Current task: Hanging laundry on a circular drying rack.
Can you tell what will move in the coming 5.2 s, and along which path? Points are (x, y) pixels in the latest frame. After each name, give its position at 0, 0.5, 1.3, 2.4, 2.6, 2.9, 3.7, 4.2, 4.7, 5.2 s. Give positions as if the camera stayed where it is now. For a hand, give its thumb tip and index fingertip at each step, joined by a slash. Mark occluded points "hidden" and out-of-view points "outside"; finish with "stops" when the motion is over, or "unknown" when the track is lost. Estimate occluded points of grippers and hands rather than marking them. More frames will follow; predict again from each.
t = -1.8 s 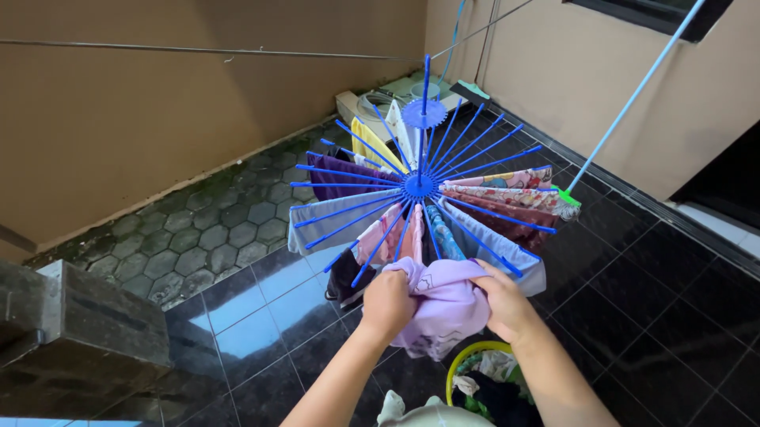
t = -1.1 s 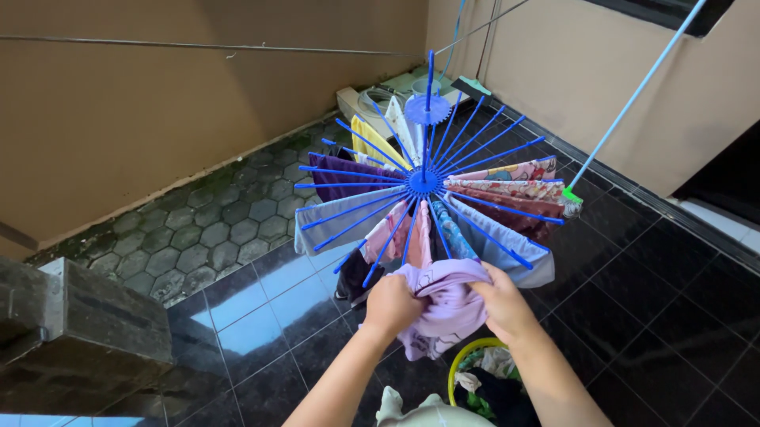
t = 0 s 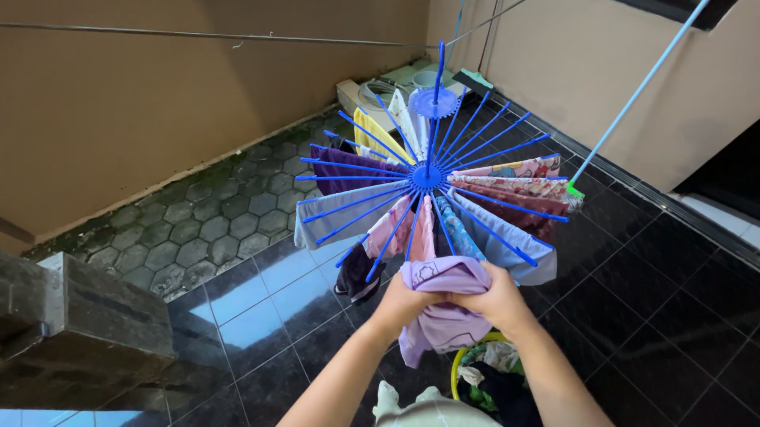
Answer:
lilac shirt with purple trim: (444, 304) (446, 298) (441, 296) (444, 307) (443, 312) (451, 310) (454, 311) (444, 321) (427, 307) (452, 279)
left hand: (445, 294)/(446, 278) (434, 281)/(425, 273) (440, 284)/(439, 271) (431, 311)/(448, 284) (422, 309)/(450, 281) (451, 309)/(455, 286) (447, 327)/(466, 281) (433, 320)/(458, 304) (420, 276)/(441, 276) (403, 301)/(386, 301)
right hand: (450, 296)/(453, 270) (464, 279)/(458, 260) (467, 284)/(460, 260) (459, 308)/(461, 269) (461, 300)/(461, 275) (475, 293)/(470, 268) (483, 280)/(468, 258) (465, 296)/(471, 266) (482, 288)/(489, 289) (546, 237)/(567, 224)

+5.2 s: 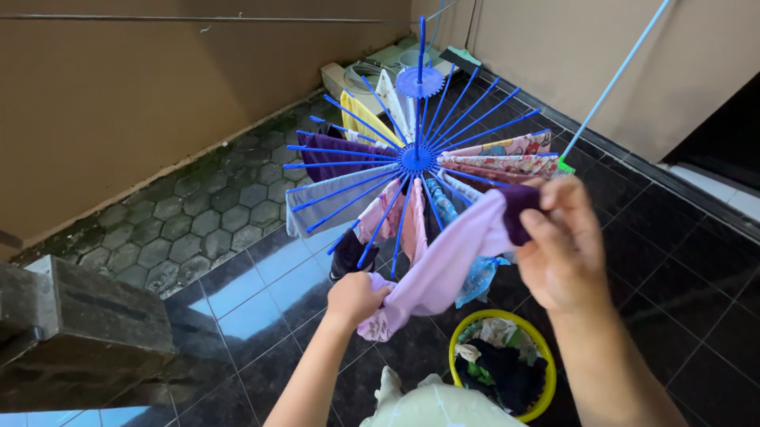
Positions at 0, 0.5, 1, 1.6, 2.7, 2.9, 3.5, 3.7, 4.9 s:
lilac shirt with purple trim: (439, 263) (421, 287) (420, 289) (431, 300) (419, 266) (429, 257) (434, 253) (424, 259) (437, 255)
left hand: (393, 288)/(377, 289) (428, 252)/(434, 263) (361, 199)/(394, 220) (385, 277)/(358, 282) (353, 243)/(335, 229) (336, 237)/(319, 231) (316, 233)/(320, 217) (311, 223)/(313, 213) (309, 240)/(289, 240)
right hand: (530, 217)/(551, 203) (431, 253)/(444, 212) (453, 307)/(454, 299) (459, 270)/(462, 259) (529, 240)/(515, 228) (537, 225)/(528, 207) (570, 221)/(560, 203) (549, 231)/(542, 211) (581, 236)/(544, 224)

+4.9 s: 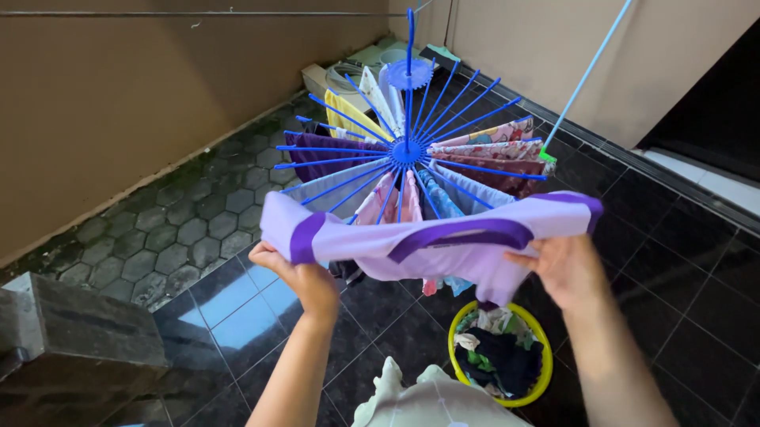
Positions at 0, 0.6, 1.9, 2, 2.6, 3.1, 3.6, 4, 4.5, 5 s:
lilac shirt with purple trim: (433, 243) (364, 266) (242, 272) (246, 269) (238, 263) (265, 243) (324, 209) (332, 215) (340, 222) (360, 211)
left hand: (305, 237)/(284, 239) (233, 272)/(228, 242) (176, 300)/(176, 290) (177, 303)/(180, 295) (182, 304)/(175, 281) (195, 282)/(189, 267) (270, 232)/(268, 223) (291, 223)/(291, 215) (306, 235)/(306, 227) (339, 242)/(342, 231)
right hand: (571, 215)/(535, 207) (489, 242)/(479, 236) (287, 226)/(283, 219) (286, 219)/(284, 213) (278, 221)/(270, 217) (318, 196)/(315, 194) (370, 175)/(368, 172) (362, 193)/(361, 195) (363, 200)/(362, 199) (375, 196)/(371, 192)

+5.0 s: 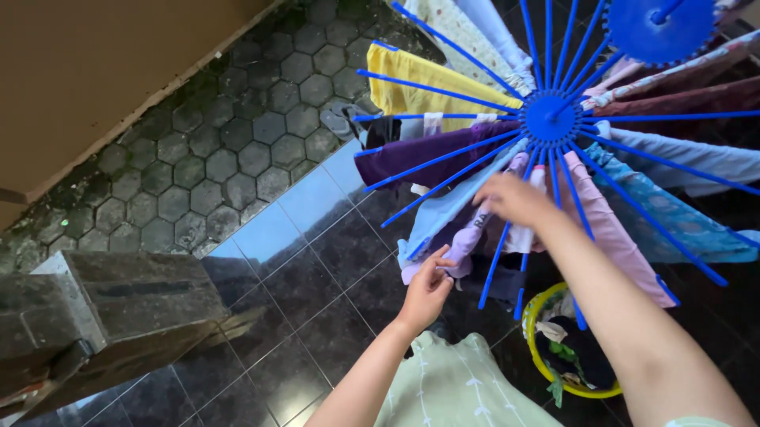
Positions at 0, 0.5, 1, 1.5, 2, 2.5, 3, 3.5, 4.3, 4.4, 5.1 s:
lilac shirt with purple trim: (471, 230) (478, 218) (495, 207) (492, 210) (491, 219) (491, 224) (486, 228) (488, 206) (499, 237) stops
blue circular drying rack: (550, 117) (547, 108) (548, 107) (542, 106) (536, 111) (542, 110) (545, 113) (545, 103) stops
left hand: (450, 280)/(452, 266) (457, 278)/(452, 258) (470, 287)/(461, 257) (468, 294)/(464, 254) (474, 297)/(469, 273) (480, 282)/(468, 278) (473, 277)/(465, 278) (468, 273)/(457, 265) (523, 335)/(518, 328) (558, 344)/(557, 336) (672, 372)/(660, 369)
right hand: (487, 202)/(482, 196) (496, 199)/(496, 199) (484, 250)/(492, 229) (477, 267)/(481, 268) (471, 302)/(474, 296) (502, 196)/(509, 178) (501, 179)/(511, 160) (521, 214)/(525, 197) (562, 335)/(575, 318) (579, 349)/(593, 331) (685, 396)/(694, 384)

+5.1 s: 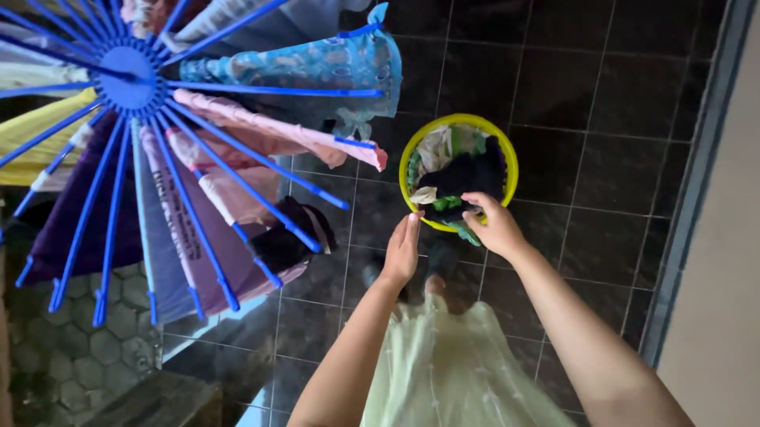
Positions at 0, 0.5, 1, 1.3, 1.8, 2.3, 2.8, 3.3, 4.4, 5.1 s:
cream garment: (424, 195) (424, 195) (424, 195) (436, 206) (456, 199) (466, 197) (458, 196) (439, 213) outside outside
dark navy garment: (468, 176) (468, 176) (478, 172) (475, 176) (477, 181) (468, 181) (472, 165) (461, 158) (461, 158) hidden
left hand: (412, 217)/(422, 214) (425, 203)/(431, 205) (439, 206)/(430, 196) (445, 206)/(427, 190) (451, 201)/(448, 188) (459, 212)/(462, 198) (463, 223)/(455, 210) (436, 225)/(438, 222) outside outside
right hand: (463, 216)/(464, 198) (472, 210)/(473, 200) (460, 183)/(448, 165) (457, 190)/(458, 178) (480, 180)/(482, 171) (482, 168)/(481, 163) (495, 164)/(502, 164) (454, 210)/(450, 176) outside outside

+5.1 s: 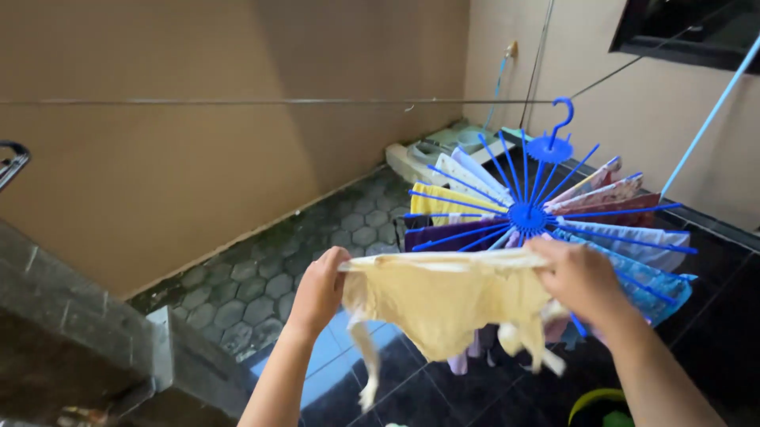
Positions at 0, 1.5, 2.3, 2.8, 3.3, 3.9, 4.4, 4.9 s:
cream garment: (445, 302) (416, 324) (423, 320) (428, 321) (417, 340) (422, 336) stops
left hand: (344, 275)/(345, 263) (392, 250)/(395, 261) (398, 280)/(402, 283) (370, 309)/(375, 301) (413, 317)/(398, 304) (404, 314)/(393, 309) (406, 318)/(411, 309) (408, 326)/(393, 318)
right hand: (533, 274)/(527, 257) (436, 271)/(443, 263) (451, 268)/(443, 270) (488, 248)/(488, 261) (445, 319)/(441, 300) (430, 334)/(425, 301) (434, 327)/(429, 298) (432, 316)/(425, 299)

